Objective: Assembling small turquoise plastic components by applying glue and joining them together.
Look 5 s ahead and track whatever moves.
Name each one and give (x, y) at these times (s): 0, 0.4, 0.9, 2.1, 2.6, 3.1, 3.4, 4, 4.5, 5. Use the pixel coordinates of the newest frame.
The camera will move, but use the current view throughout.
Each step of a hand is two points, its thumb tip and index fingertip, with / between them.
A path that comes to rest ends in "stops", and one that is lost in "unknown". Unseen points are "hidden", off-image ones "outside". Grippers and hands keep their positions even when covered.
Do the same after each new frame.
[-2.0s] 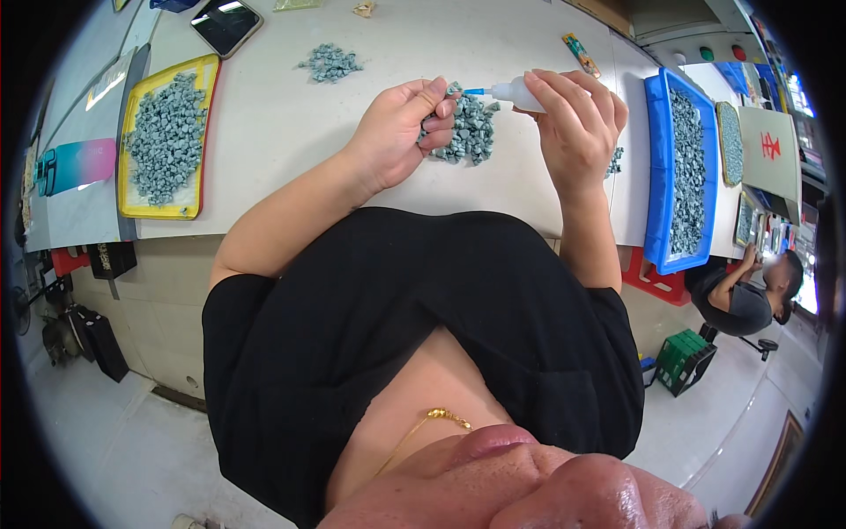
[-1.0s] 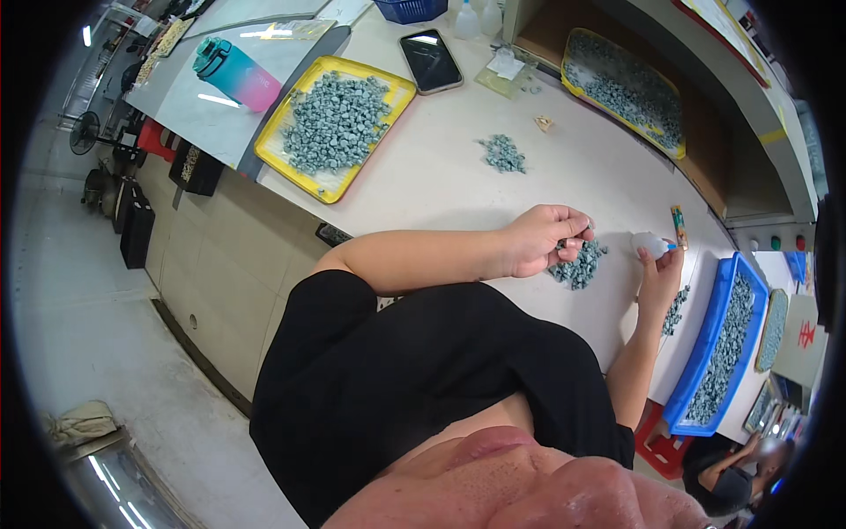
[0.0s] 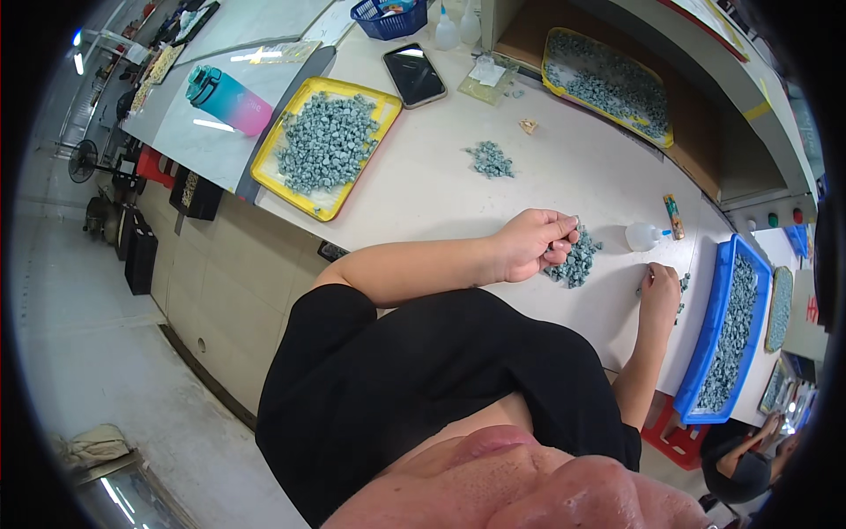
white glue bottle with blue nozzle: (642, 237) (642, 237) (642, 237) (642, 237) (642, 237) (642, 237) (649, 241) (638, 237) (613, 244) (613, 242)
small turquoise plastic cap piece: hidden (635, 252) (615, 236) (583, 233) (579, 234) hidden hidden hidden hidden hidden
right hand: (652, 275)/(655, 265) (636, 261)/(640, 249) (615, 239)/(610, 239) (585, 251)/(590, 236) (578, 250)/(585, 238) (653, 237)/(670, 229) (639, 243)/(665, 226) (630, 241)/(648, 218) (603, 250)/(621, 226) (599, 252)/(622, 225)

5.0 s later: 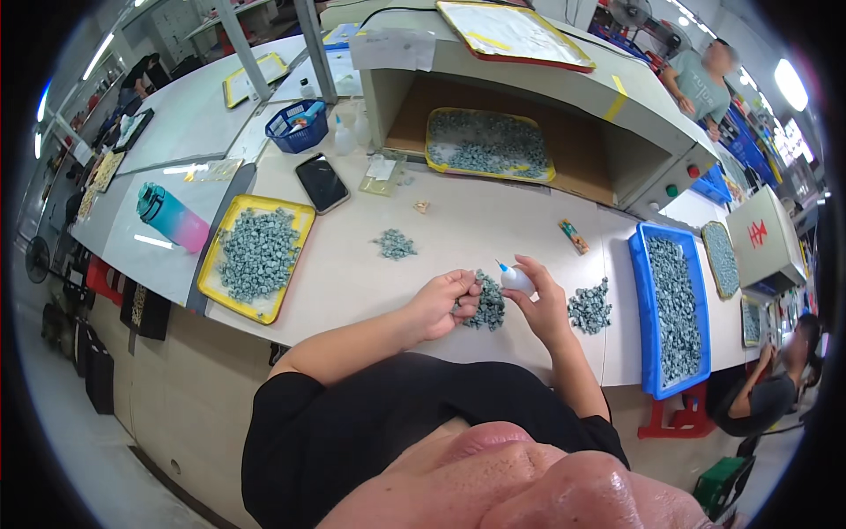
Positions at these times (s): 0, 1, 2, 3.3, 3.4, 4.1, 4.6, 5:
white glue bottle with blue nozzle: (517, 280) (521, 272) (546, 260) (542, 268) stops
small turquoise plastic cap piece: hidden hidden hidden hidden hidden (524, 276) (504, 279) (494, 279)
right hand: (506, 293)/(518, 263) (522, 282)/(526, 258) (544, 268)/(547, 250) (605, 280)/(600, 268) (602, 283)/(597, 273) (527, 280)/(528, 270) (507, 287)/(509, 276) (500, 287)/(502, 278)

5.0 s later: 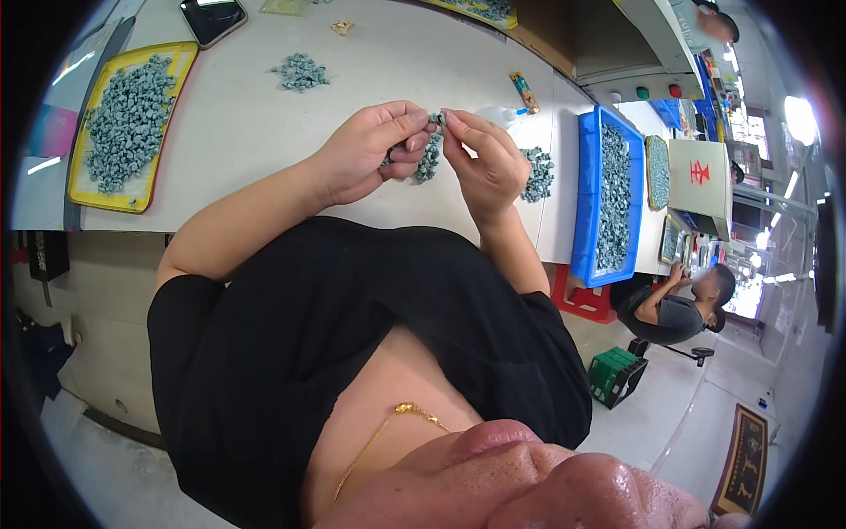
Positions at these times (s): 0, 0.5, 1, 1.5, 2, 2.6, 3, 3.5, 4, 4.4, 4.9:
handful of turquoise plastic components: (387, 159) (388, 147) (389, 136) hidden hidden hidden hidden (387, 149) stops
left hand: (424, 112)/(426, 130) (422, 117)/(419, 132) (421, 123)/(417, 138) (412, 118)/(407, 134) (415, 118)/(428, 127) (415, 116)/(432, 117) (407, 104)/(413, 121) (412, 109)/(417, 122) (414, 108)/(417, 126) stops
right hand: (445, 129)/(452, 118) (437, 131)/(444, 126) (432, 138)/(438, 132) (460, 131)/(466, 123) (473, 120)/(505, 102) (467, 121)/(497, 97) (456, 130)/(481, 105) (484, 131)/(500, 109) (504, 127)/(499, 108) (514, 125)/(501, 106) (483, 119)/(499, 105)

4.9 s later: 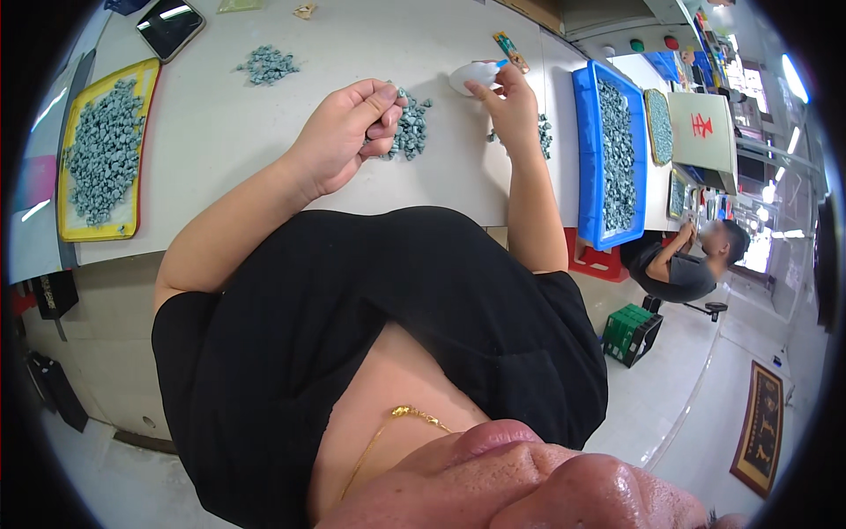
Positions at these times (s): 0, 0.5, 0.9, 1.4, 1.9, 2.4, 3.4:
small turquoise plastic cap piece: hidden (487, 136) (492, 136) (462, 120) (409, 101) (417, 92) (406, 100)
handful of turquoise plastic components: (369, 135) (360, 136) (362, 140) (365, 148) (361, 145) (368, 144) (365, 111)
right hand: (469, 85)/(485, 69) (493, 142)/(490, 131) (499, 138)/(495, 132) (470, 129)/(464, 117) (419, 110)/(420, 95) (422, 101)/(426, 91) (411, 110)/(411, 100)

